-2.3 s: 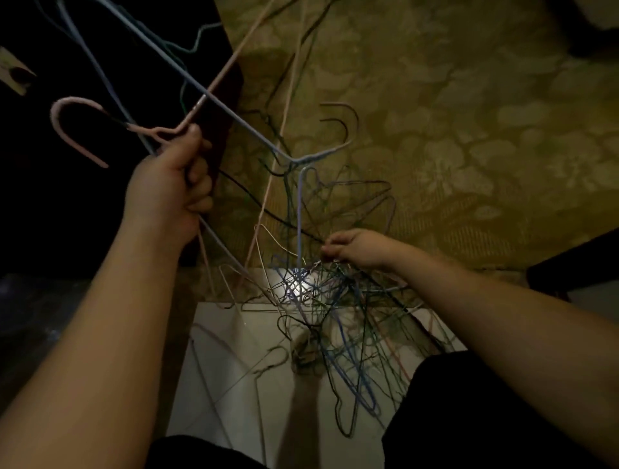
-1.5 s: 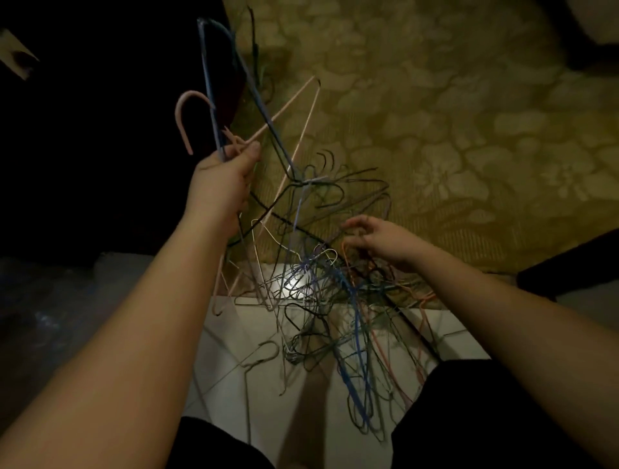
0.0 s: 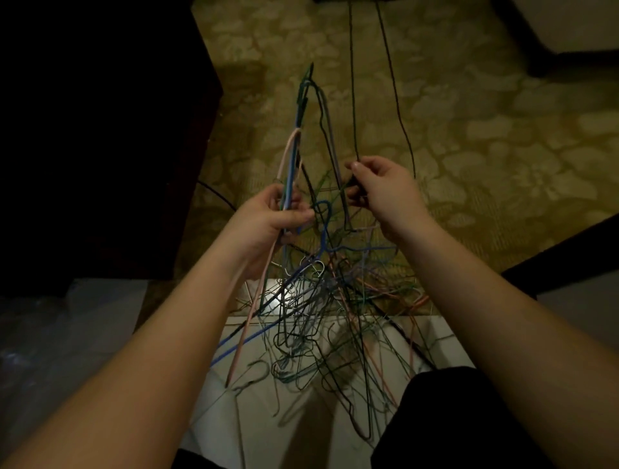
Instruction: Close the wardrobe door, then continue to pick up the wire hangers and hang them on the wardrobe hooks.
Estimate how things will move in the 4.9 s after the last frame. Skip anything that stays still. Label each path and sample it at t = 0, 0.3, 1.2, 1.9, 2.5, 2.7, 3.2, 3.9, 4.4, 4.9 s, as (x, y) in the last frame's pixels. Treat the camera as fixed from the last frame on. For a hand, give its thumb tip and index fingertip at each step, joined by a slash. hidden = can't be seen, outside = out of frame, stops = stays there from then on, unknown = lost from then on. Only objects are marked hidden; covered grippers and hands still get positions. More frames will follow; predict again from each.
pink wire hanger: (271, 247) (254, 247) (230, 262) (187, 248) hidden hidden hidden hidden hidden hidden
green wire hanger: (295, 174) (274, 184) (253, 184) (187, 164) hidden hidden hidden hidden hidden hidden
pale lavender-blue wire hanger: (314, 203) (303, 193) (285, 188) (230, 179) hidden hidden hidden hidden hidden hidden
bright blue wire hanger: (305, 290) (291, 270) (272, 279) (249, 232) hidden hidden hidden hidden hidden hidden
thin dark wire hanger: (372, 150) (366, 149) (340, 124) (383, 149) outside hidden hidden hidden hidden hidden
left hand: (310, 218)/(301, 199) (294, 198)/(286, 185) (275, 181)/(274, 179) (216, 149)/(210, 160) unknown
right hand: (354, 165)/(347, 164) (340, 173)/(333, 176) (312, 170)/(308, 170) (358, 129)/(346, 142) outside unknown

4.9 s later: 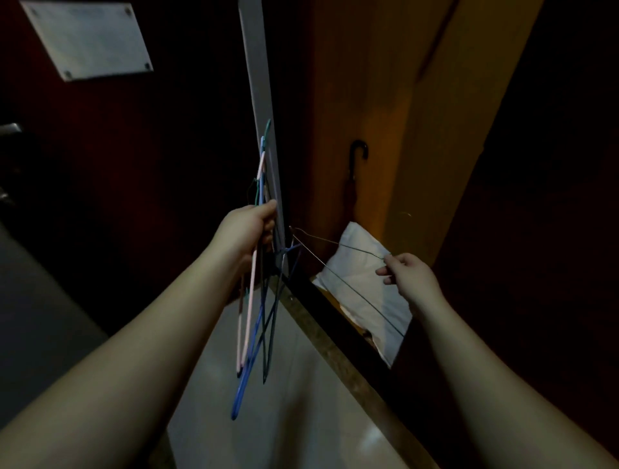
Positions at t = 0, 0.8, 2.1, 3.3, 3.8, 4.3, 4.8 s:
pink wire hanger: (251, 280) (258, 132) (359, 58) (355, 65) (341, 67) (325, 66) (299, 76)
green wire hanger: (258, 198) (262, 82) (363, 14) (362, 32) (350, 41) (335, 42) (316, 49)
pale lavender-blue wire hanger: (271, 266) (267, 118) (365, 52) (366, 61) (359, 61) (342, 62) (322, 70)
bright blue wire hanger: (263, 314) (259, 156) (360, 81) (360, 85) (351, 89) (331, 90) (309, 93)
thin dark wire hanger: (372, 282) (371, 160) (464, 34) (472, 17) (471, 15) (465, 20) (450, 14)
left hand: (276, 201)/(277, 213) (275, 78)/(275, 86) (374, 10)/(374, 16) (374, 16)/(375, 23) (362, 21)/(363, 27) (347, 22)/(348, 28) (330, 32)/(329, 37)
right hand: (388, 254)/(384, 262) (368, 123)/(364, 133) outside outside outside outside (347, 60)/(353, 64)

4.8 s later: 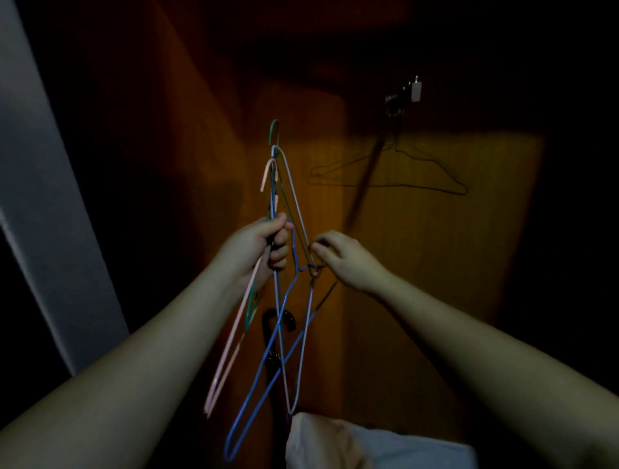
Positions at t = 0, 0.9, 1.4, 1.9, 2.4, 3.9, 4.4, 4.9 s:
pink wire hanger: (244, 305) (251, 316) (254, 296) (289, 289) (310, 249) (318, 237) (321, 238) (310, 258)
green wire hanger: (264, 247) (255, 264) (252, 248) (282, 226) (294, 204) (306, 198) (309, 198) (307, 209)
pale lavender-blue wire hanger: (294, 280) (306, 304) (301, 287) (292, 267) (314, 242) (321, 226) (326, 228) (321, 244)
bright blue wire hanger: (283, 334) (320, 338) (395, 347) (450, 296) (447, 219) (400, 171) stops
thin olive wire hanger: (295, 261) (300, 309) hidden hidden hidden hidden hidden hidden
left hand: (286, 215)/(292, 226) (269, 239)/(277, 247) (266, 227)/(273, 235) (292, 218)/(298, 225) (306, 189)/(313, 197) (316, 178)/(323, 186) (320, 178)/(327, 186) (315, 194)/(322, 201)
right hand: (312, 247)/(312, 247) (351, 272)/(354, 294) (388, 292)/(406, 313) (450, 238)/(452, 261) (439, 182)/(445, 190) (398, 126)/(400, 134) (397, 126)/(405, 136) (394, 137)/(417, 128)

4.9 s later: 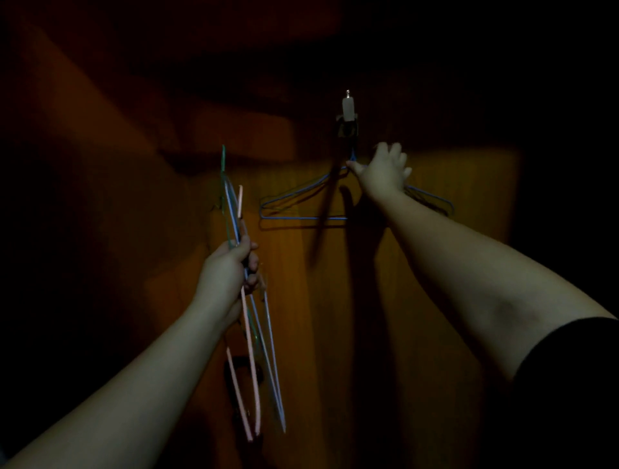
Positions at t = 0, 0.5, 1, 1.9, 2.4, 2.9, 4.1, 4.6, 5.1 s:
pink wire hanger: (243, 319) (198, 391) outside outside outside (173, 455) (192, 463) (207, 402) (221, 340)
green wire hanger: (238, 256) (212, 338) (175, 396) (183, 416) (187, 415) (187, 394) (213, 394) (208, 344) (222, 290)
pale lavender-blue wire hanger: (257, 300) (229, 377) (211, 420) (260, 419) (281, 394) (305, 360) (317, 388) (374, 298) (369, 220)
thin olive wire hanger: hidden hidden hidden outside outside outside outside outside (253, 384)
left hand: (249, 236)/(256, 245) (236, 303)/(247, 307) (205, 348)/(215, 353) (208, 388)/(213, 390) (207, 381)/(221, 376) (203, 338)/(223, 356) (220, 353)/(229, 365) (205, 311)/(217, 317) (218, 261)/(231, 261)
right hand: (350, 161)/(376, 149) (272, 305)/(274, 308) (274, 362)/(269, 375) (338, 350)/(324, 374) (353, 309)/(343, 341) (376, 286)/(366, 319) (385, 294)/(383, 331) (411, 230)/(402, 256) (384, 177)/(384, 184)

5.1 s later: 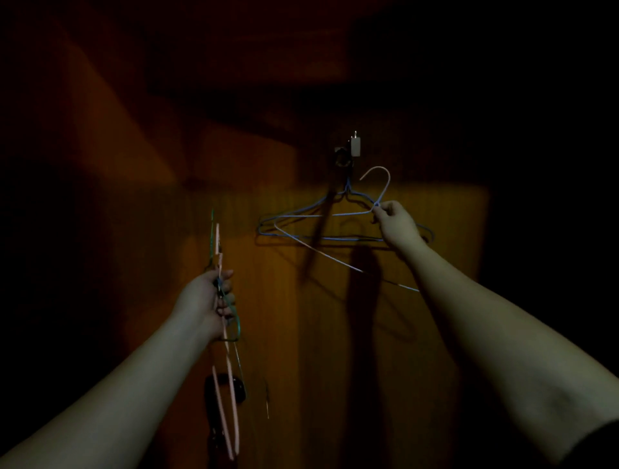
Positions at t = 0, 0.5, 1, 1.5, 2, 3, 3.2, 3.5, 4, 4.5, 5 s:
pink wire hanger: (222, 348) (233, 336) (235, 328) (243, 329) (242, 324) (212, 373) (204, 387) (198, 409) (189, 462) outside outside
green wire hanger: (225, 300) (235, 280) (241, 277) (249, 277) (247, 278) (211, 323) (205, 340) (196, 363) (191, 400) (177, 398) (173, 411)
pale lavender-blue wire hanger: (363, 242) (354, 210) (351, 214) (351, 218) (348, 220) stops
thin olive wire hanger: (251, 392) hidden hidden hidden hidden (234, 437) (230, 452) outside outside (301, 433) (309, 394)
left hand: (223, 272)/(236, 272) (231, 250)/(248, 257) (237, 246)/(254, 255) (247, 251)/(263, 257) (246, 250)/(261, 259) (229, 279)/(249, 294) (224, 288)/(244, 303) (224, 313)/(231, 323) (215, 342)/(231, 348) (207, 373)/(223, 366) (207, 385)/(218, 388)
right hand: (376, 205)/(375, 211) (371, 168)/(367, 177) (358, 166)/(354, 173) (354, 173)/(351, 181) (352, 175)/(358, 182) (278, 291)/(278, 307) (272, 351)/(270, 368) (280, 433)/(278, 468) (303, 436)/(293, 463) (339, 387)/(327, 410) (344, 336)/(333, 358)

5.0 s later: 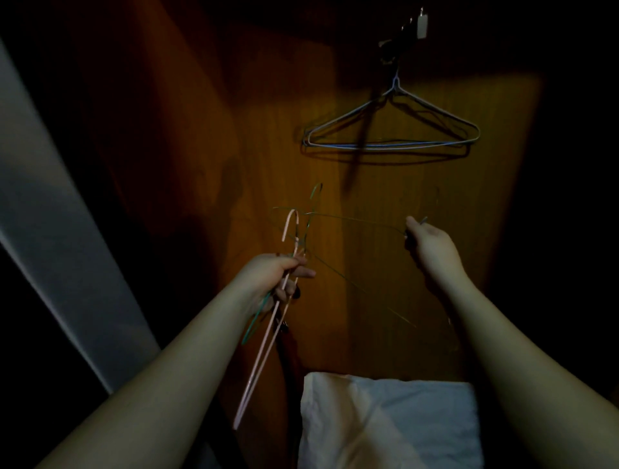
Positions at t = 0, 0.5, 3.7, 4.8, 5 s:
pink wire hanger: (274, 324) (283, 315) (258, 282) (315, 289) (335, 258)
green wire hanger: (276, 280) (275, 273) (247, 241) (284, 262) (279, 260)
thin olive wire hanger: (377, 266) (398, 230) (402, 129) stops
left hand: (298, 261)/(305, 264) (294, 254)/(305, 255) (267, 213)/(269, 224) (295, 239)/(306, 244) (292, 236)/(302, 242)
right hand: (408, 217)/(399, 236) (430, 176)/(420, 200) (384, 102)/(386, 109) (324, 240)/(316, 238) (350, 215)/(340, 212)

